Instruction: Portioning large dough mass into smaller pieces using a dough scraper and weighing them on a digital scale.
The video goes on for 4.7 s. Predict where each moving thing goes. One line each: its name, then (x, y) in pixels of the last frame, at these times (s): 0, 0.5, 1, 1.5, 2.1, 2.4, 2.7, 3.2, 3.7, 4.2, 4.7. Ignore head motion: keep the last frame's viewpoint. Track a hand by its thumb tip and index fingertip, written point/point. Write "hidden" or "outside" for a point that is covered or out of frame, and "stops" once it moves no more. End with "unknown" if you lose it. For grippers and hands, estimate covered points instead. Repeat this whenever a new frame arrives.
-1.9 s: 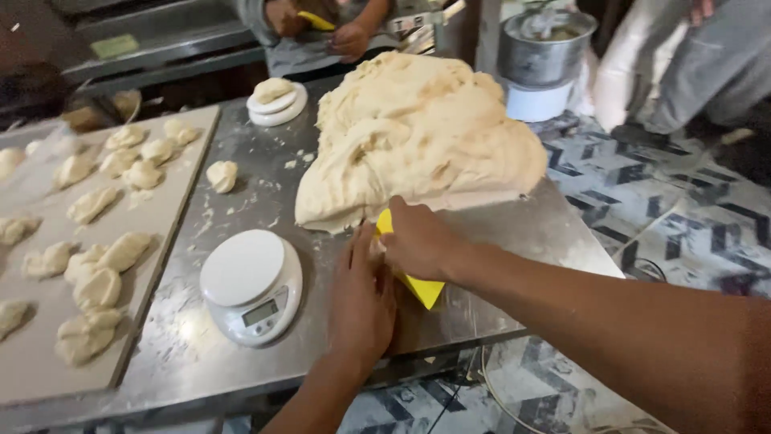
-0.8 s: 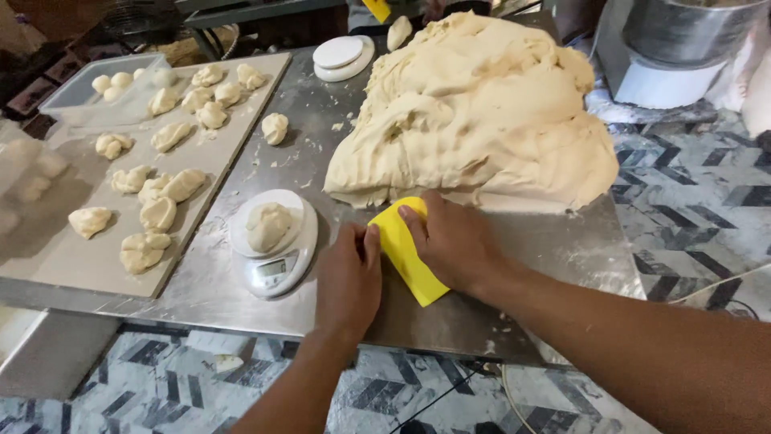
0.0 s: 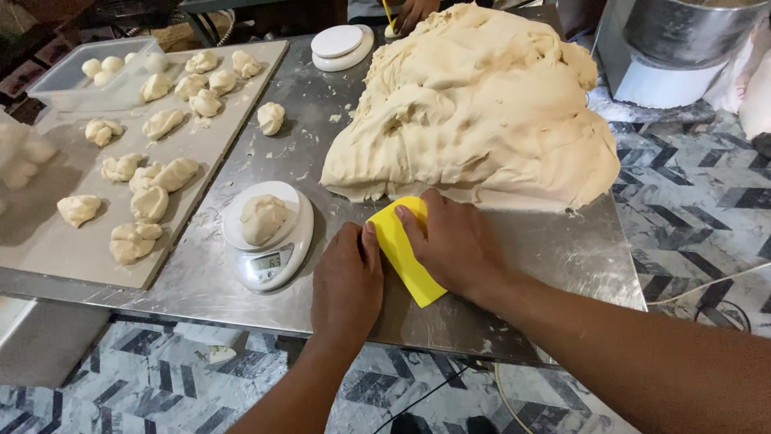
yellow plastic dough scraper: (407, 251) (439, 234) (443, 146) (324, 145) (312, 162) (322, 179) (325, 189) (392, 134) (396, 149) (382, 161) (383, 203)
long thick dough strip: hidden hidden hidden hidden (350, 190) (362, 205) (361, 229) (378, 218) (413, 188) (398, 194) (441, 257)
left hand: (370, 226)/(364, 244) (371, 230)/(364, 244) (356, 203)/(314, 189) (340, 179)/(322, 185) (336, 196)/(326, 193) (369, 227)/(347, 218) (359, 243)/(352, 247) (398, 194)/(378, 221) (412, 176)/(387, 188) (408, 196)/(383, 189) (420, 213)/(416, 219)
right hand: (402, 212)/(427, 212) (436, 186)/(424, 208) (435, 134)/(447, 113) (319, 152)/(308, 128) (318, 172)/(308, 151) (314, 188)/(313, 153) (322, 200)/(316, 165) (394, 137)/(388, 116) (402, 152)/(392, 123) (383, 167)/(373, 140) (394, 227)/(378, 183)

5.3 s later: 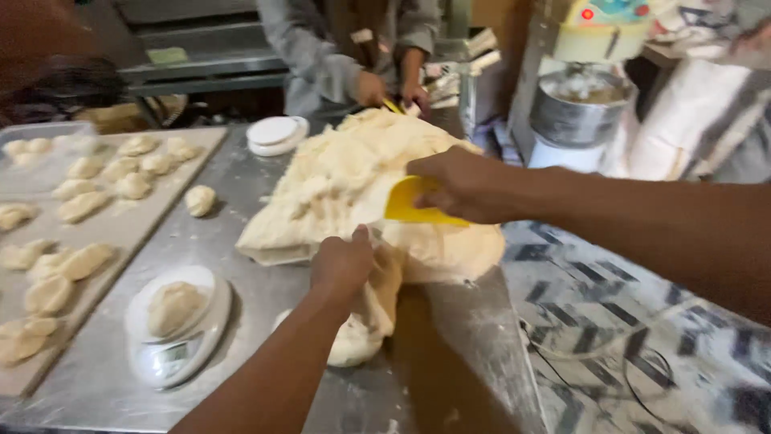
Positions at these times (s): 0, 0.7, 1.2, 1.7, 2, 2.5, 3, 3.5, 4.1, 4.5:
yellow plastic dough scraper: (417, 201) (377, 240) (378, 271) (431, 188) (458, 223) (440, 232) (438, 259) (497, 319) (377, 374) (263, 373)
long thick dough strip: (365, 316) (343, 314) (348, 348) (455, 335) (448, 333) (388, 340) (366, 364) (412, 351) (374, 329) (320, 381)
left hand: (364, 227)/(350, 253) (391, 263)/(374, 267) (467, 364)/(444, 329) (431, 265)/(400, 256) (470, 280)/(426, 245) (465, 293)/(441, 247) (462, 329)/(440, 282) (427, 304)/(409, 300) (263, 356)/(272, 320) (255, 345)/(262, 333)
right hand: (425, 205)/(422, 188) (384, 244)/(374, 216) (373, 285)/(364, 242) (437, 192)/(441, 181) (461, 232)/(453, 214) (443, 245)/(436, 215) (435, 279)/(439, 240) (489, 285)/(510, 282) (368, 325)/(384, 338) (258, 339)/(291, 327)

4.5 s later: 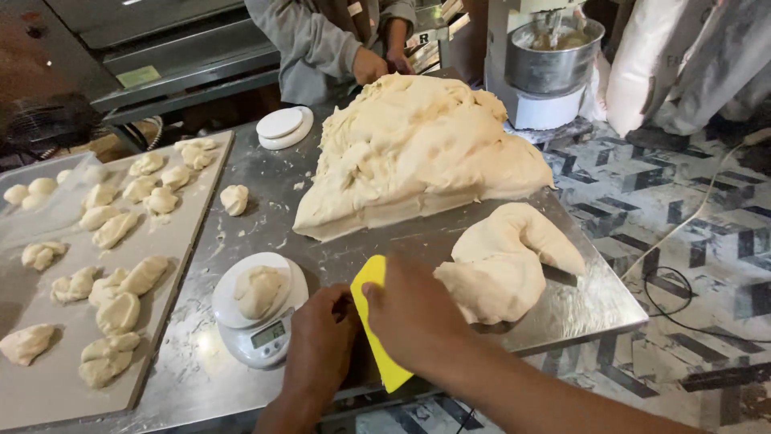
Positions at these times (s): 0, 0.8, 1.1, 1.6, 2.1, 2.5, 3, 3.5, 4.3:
yellow plastic dough scraper: (379, 321) (368, 292) (378, 286) (539, 326) (466, 286) (438, 255) (418, 261) (399, 267) (504, 255)
small dough portion: (258, 291) (259, 287) (270, 283) (129, 251) stops
long thick dough strip: (506, 265) (506, 265) (506, 265) (506, 265) (506, 239) (497, 230) (502, 232) (502, 232) (479, 233)
left hand: (354, 305)/(354, 295) (256, 276)/(212, 294) (273, 266)/(257, 272) (201, 195)/(195, 201) (420, 268)/(409, 266) (353, 239)/(375, 258) (385, 300)/(366, 267) (268, 282)/(239, 254) (446, 285)/(410, 256)
right hand: (367, 291)/(389, 276) (357, 268)/(381, 253) (368, 258)/(385, 257) (519, 286)/(511, 291) (464, 251)/(487, 247) (423, 221)/(447, 212) (380, 262)/(393, 241) (388, 236)/(402, 227) (511, 223)/(505, 223)

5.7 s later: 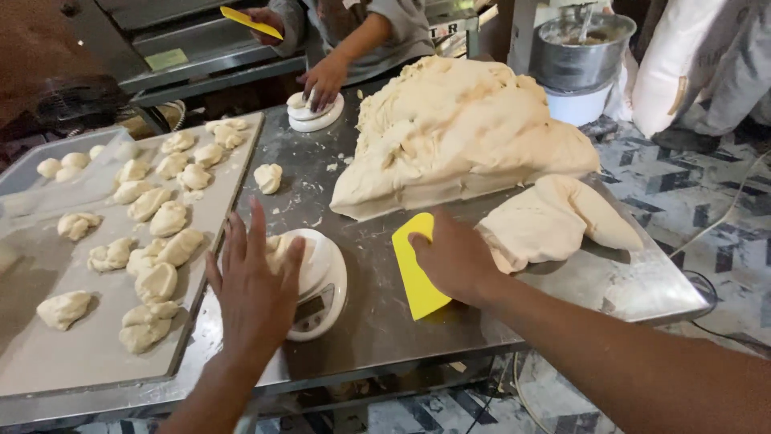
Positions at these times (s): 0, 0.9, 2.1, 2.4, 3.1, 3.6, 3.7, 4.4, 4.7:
yellow plastic dough scraper: (419, 266) (552, 206) (430, 351) (408, 273) (405, 278) (408, 281) (406, 283) (486, 251) (464, 254)
long thick dough strip: (548, 223) (513, 225) (543, 225) (543, 225) (543, 225) (543, 225) (543, 225) (554, 207) (556, 217)
small dough portion: (278, 252) (282, 255) (282, 255) (282, 255) (286, 246) (67, 307) (76, 314) (94, 320) (108, 324)
left hand: (298, 244)/(260, 210) (495, 253)/(463, 230) (402, 297)/(407, 278) (349, 259)/(344, 267) (301, 254)/(279, 225) (95, 295)/(77, 293) (94, 312)/(73, 309) (445, 235)/(439, 230) (451, 265)/(432, 227)
right hand: (414, 238)/(438, 228) (560, 182)/(544, 188) (412, 282)/(430, 263) (402, 244)/(427, 230) (402, 248)/(424, 236) (403, 250)/(425, 242) (403, 251)/(424, 238) (472, 220)/(486, 204) (436, 243)/(450, 221)

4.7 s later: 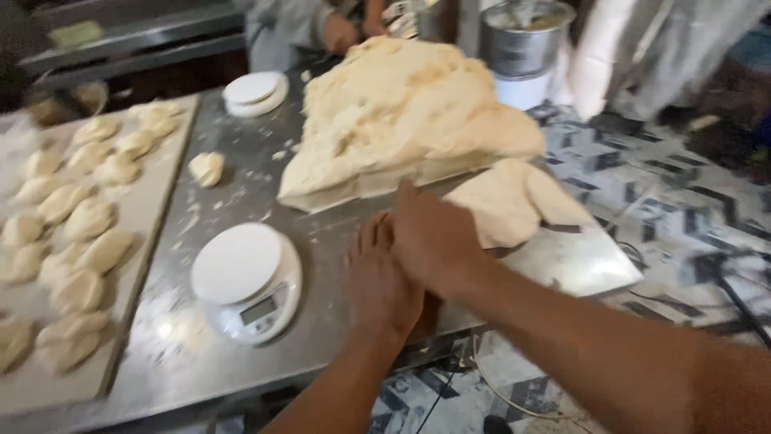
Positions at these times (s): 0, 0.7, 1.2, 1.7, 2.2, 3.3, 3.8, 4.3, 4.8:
yellow plastic dough scraper: (426, 242) (384, 250) (462, 251) (558, 281) (468, 247) (394, 238) (464, 170) (507, 181) (509, 183)
long thick dough strip: (508, 203) (508, 203) (508, 203) (492, 198) (517, 195) (513, 203) (513, 203) (484, 212) (467, 226)
small dough portion: hidden (384, 298) (256, 251) (256, 251) (256, 251) (237, 240) (233, 243) (233, 243) (245, 248)
left hand: (414, 254)/(392, 216) (404, 304)/(374, 278) (294, 237)/(220, 193) (498, 234)/(445, 188) (430, 250)/(432, 219) (234, 238)/(219, 227) (416, 220)/(392, 206) (470, 233)/(446, 201) (324, 240)/(301, 212)
right hand: (397, 233)/(410, 209) (370, 242)/(390, 214) (450, 212)/(453, 210) (562, 237)/(558, 241) (467, 212)/(478, 210) (387, 216)/(414, 201) (463, 155)/(449, 159) (511, 157)/(493, 164) (508, 157)/(498, 165)

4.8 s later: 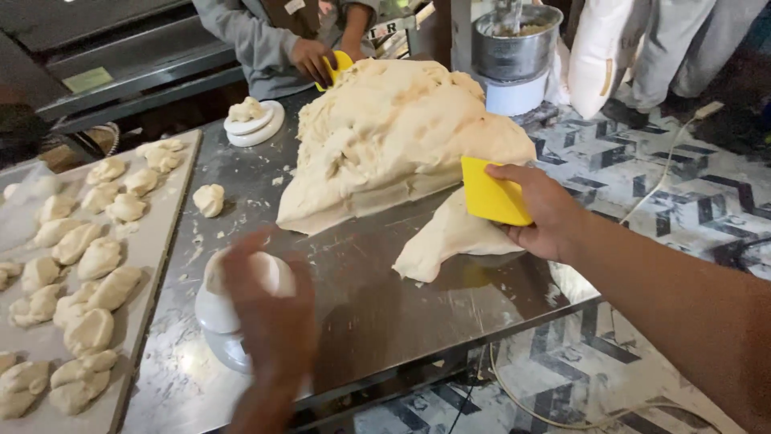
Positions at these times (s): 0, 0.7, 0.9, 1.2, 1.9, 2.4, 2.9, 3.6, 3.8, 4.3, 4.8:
yellow plastic dough scraper: (495, 192) (496, 196) (493, 197) (490, 203) (437, 232) (400, 252) (527, 218) (528, 226) (512, 218) (466, 224) (447, 243)
long thick dough strip: (458, 233) (458, 233) (458, 233) (458, 233) (458, 233) (458, 233) (458, 233) (478, 205) (466, 209) (541, 178) (541, 178)
small dough portion: (235, 270) (63, 279) (40, 330) (40, 330) (40, 330) (40, 330) (40, 330) (40, 330) (40, 330) (40, 330) hidden
small dough portion: hidden hidden hidden hidden hidden (325, 266) (267, 267) (267, 267) (267, 267) (263, 270) (96, 231)
left hand: (310, 259)/(287, 233) (112, 268)/(66, 281) (91, 280)/(55, 283) (113, 278)/(102, 274) (440, 274)/(419, 244) (318, 254)/(282, 245) (466, 245)/(404, 195) (424, 246)/(393, 232) (367, 271)/(350, 244) (231, 271)/(191, 283) (85, 270)/(51, 238)
right hand: (492, 166)/(483, 174) (491, 171)/(484, 178) (487, 172)/(480, 179) (491, 177)/(486, 183) (428, 259)/(431, 219) (388, 232)/(407, 207) (514, 182)/(513, 173) (518, 195)/(505, 196) (496, 185)/(489, 188) (464, 186)/(461, 186) (444, 211)/(452, 211)

